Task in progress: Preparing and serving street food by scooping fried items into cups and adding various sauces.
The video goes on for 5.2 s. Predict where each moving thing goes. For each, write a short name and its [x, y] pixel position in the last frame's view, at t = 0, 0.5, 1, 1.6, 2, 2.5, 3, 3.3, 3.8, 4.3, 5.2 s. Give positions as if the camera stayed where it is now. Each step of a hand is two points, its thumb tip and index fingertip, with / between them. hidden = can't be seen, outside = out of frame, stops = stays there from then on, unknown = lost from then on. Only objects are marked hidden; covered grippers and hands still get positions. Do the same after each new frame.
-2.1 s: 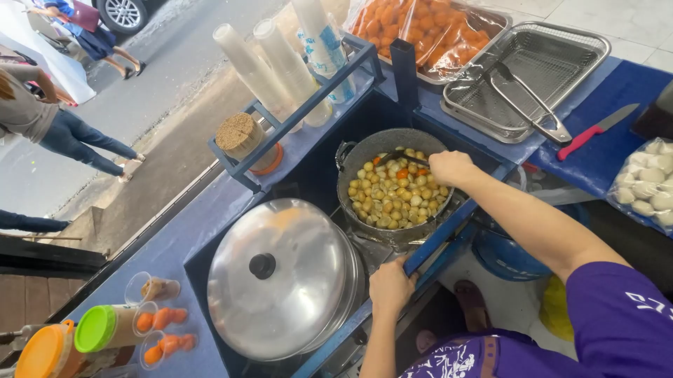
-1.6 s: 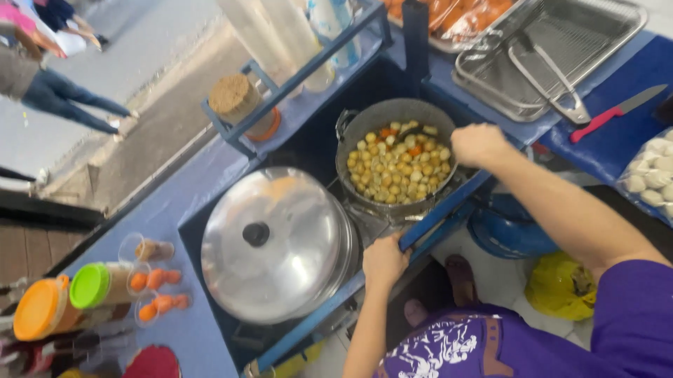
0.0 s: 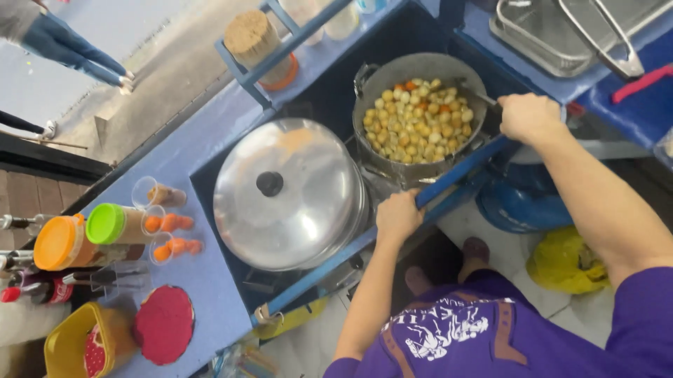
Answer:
black-handled frying ladle: [486, 99] [533, 111] stops
large plastic sauce jug with yellow-green label: hidden hidden hidden hidden [363, 271] [363, 271] [363, 271] [363, 271] [364, 269] [391, 297] outside
cream jug cap: hidden hidden hidden hidden hidden hidden hidden hidden hidden [387, 294] outside
left hand: [423, 208]/[421, 197] [425, 207]/[422, 189] [430, 211]/[421, 196] [436, 204]/[425, 193] [463, 298]/[466, 291] [346, 333]/[350, 329] outside outside [371, 281]/[363, 273] [399, 300]/[396, 294] outside
right hand: [507, 126]/[500, 107] [540, 138]/[522, 119] [579, 342]/[572, 330] [572, 357]/[568, 346] outside/[561, 369] [580, 373]/[568, 358] outside outside outside outside outside

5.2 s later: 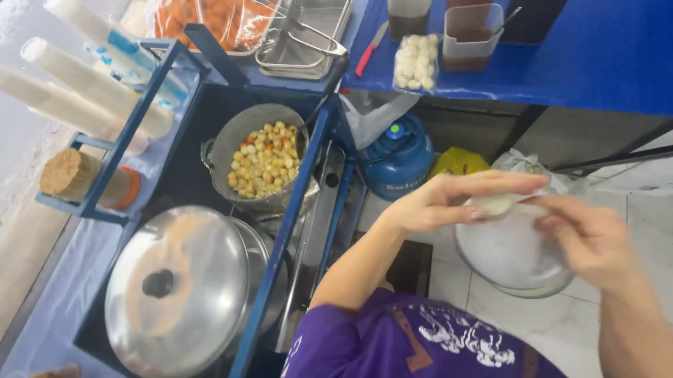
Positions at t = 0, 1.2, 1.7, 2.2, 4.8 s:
large plastic sauce jug with yellow-green label: [515, 247] [466, 61] [454, 26] [455, 4] [503, 18]
left hand: [484, 212]/[532, 185] outside outside outside outside
right hand: [557, 219]/[538, 204] outside outside outside outside

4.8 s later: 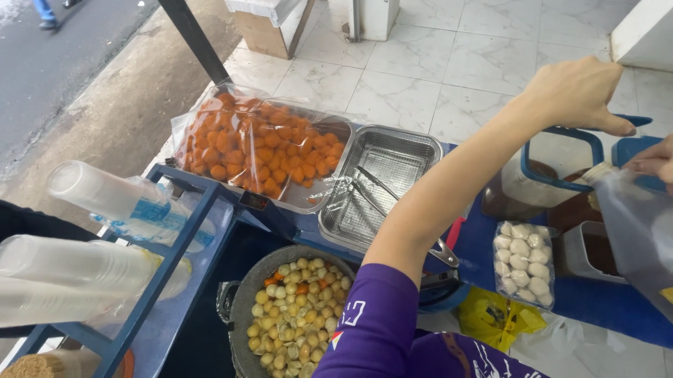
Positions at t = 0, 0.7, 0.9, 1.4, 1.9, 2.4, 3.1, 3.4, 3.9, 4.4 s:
large plastic sauce jug with yellow-green label: [644, 236] outside outside outside outside outside outside outside outside outside
left hand: [634, 131]/[598, 99] [632, 139]/[588, 109] [633, 138]/[588, 108] [634, 138]/[590, 105] [637, 136]/[591, 104] [638, 136]/[590, 103] [635, 135]/[591, 104] [636, 135]/[588, 102] stops
right hand: [629, 159]/[625, 167] [647, 169]/[631, 183] [659, 173]/[629, 179] [659, 167]/[630, 179] outside/[625, 180] [659, 167]/[627, 178] [651, 167]/[624, 173] [666, 170]/[623, 180] outside/[624, 186] outside/[626, 180]

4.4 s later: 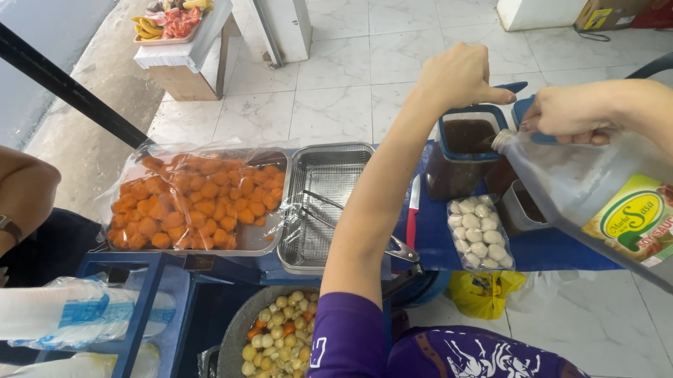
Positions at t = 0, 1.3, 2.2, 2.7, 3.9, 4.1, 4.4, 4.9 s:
large plastic sauce jug with yellow-green label: [594, 205] [577, 235] outside outside outside outside outside outside
cream jug cap: hidden hidden [464, 366] outside outside outside outside hidden
blue sauce container lid: [507, 88] [490, 107] [439, 141] stops
left hand: [514, 99]/[467, 81] [496, 124]/[464, 117] [477, 369]/[449, 337] outside outside outside outside outside
right hand: [556, 121]/[525, 137] [559, 136]/[542, 133] [510, 363]/[489, 331] outside outside outside outside outside

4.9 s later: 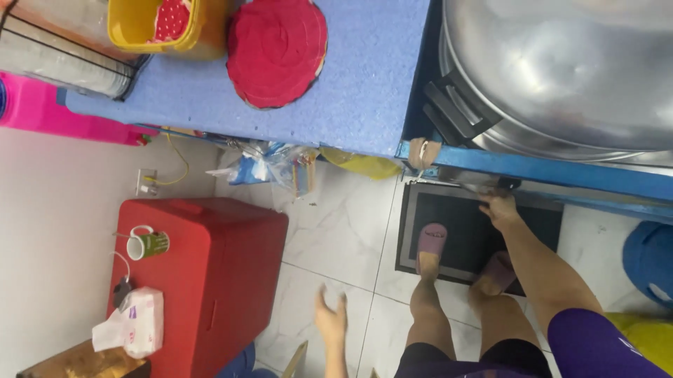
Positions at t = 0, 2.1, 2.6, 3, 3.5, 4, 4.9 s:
right hand: [477, 200]/[480, 188] outside outside unknown

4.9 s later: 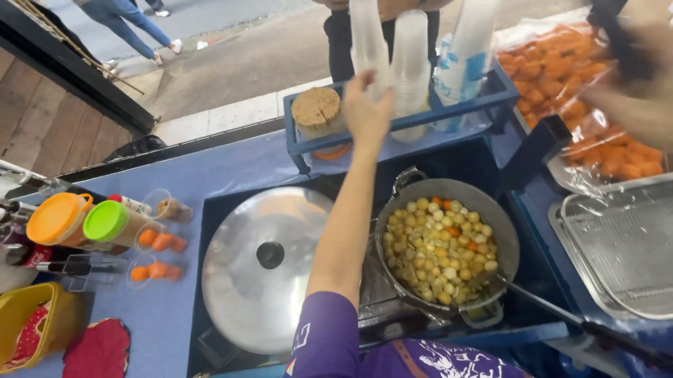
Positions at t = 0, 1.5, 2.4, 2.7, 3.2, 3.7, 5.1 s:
metal tongs: [626, 53] [507, 175] [487, 274] [509, 273] [480, 264] [503, 282] [496, 254]
clear plastic cup: hidden [343, 201] [409, 262] [415, 264] [404, 258] [413, 263] [413, 256]
yellow fried ball: hidden hidden hidden hidden hidden [417, 268] [404, 260]
left hand: [387, 92]/[371, 71] [378, 221]/[350, 183] [411, 284]/[394, 252] [420, 289]/[411, 258] [414, 284]/[398, 256] [420, 289]/[413, 258] [419, 282]/[404, 246]
right hand: [550, 80]/[572, 34] [520, 220]/[535, 191] [503, 294]/[514, 278] [543, 305]/[538, 272] [491, 279]/[509, 263] [544, 318]/[536, 283] [514, 276]/[531, 265]

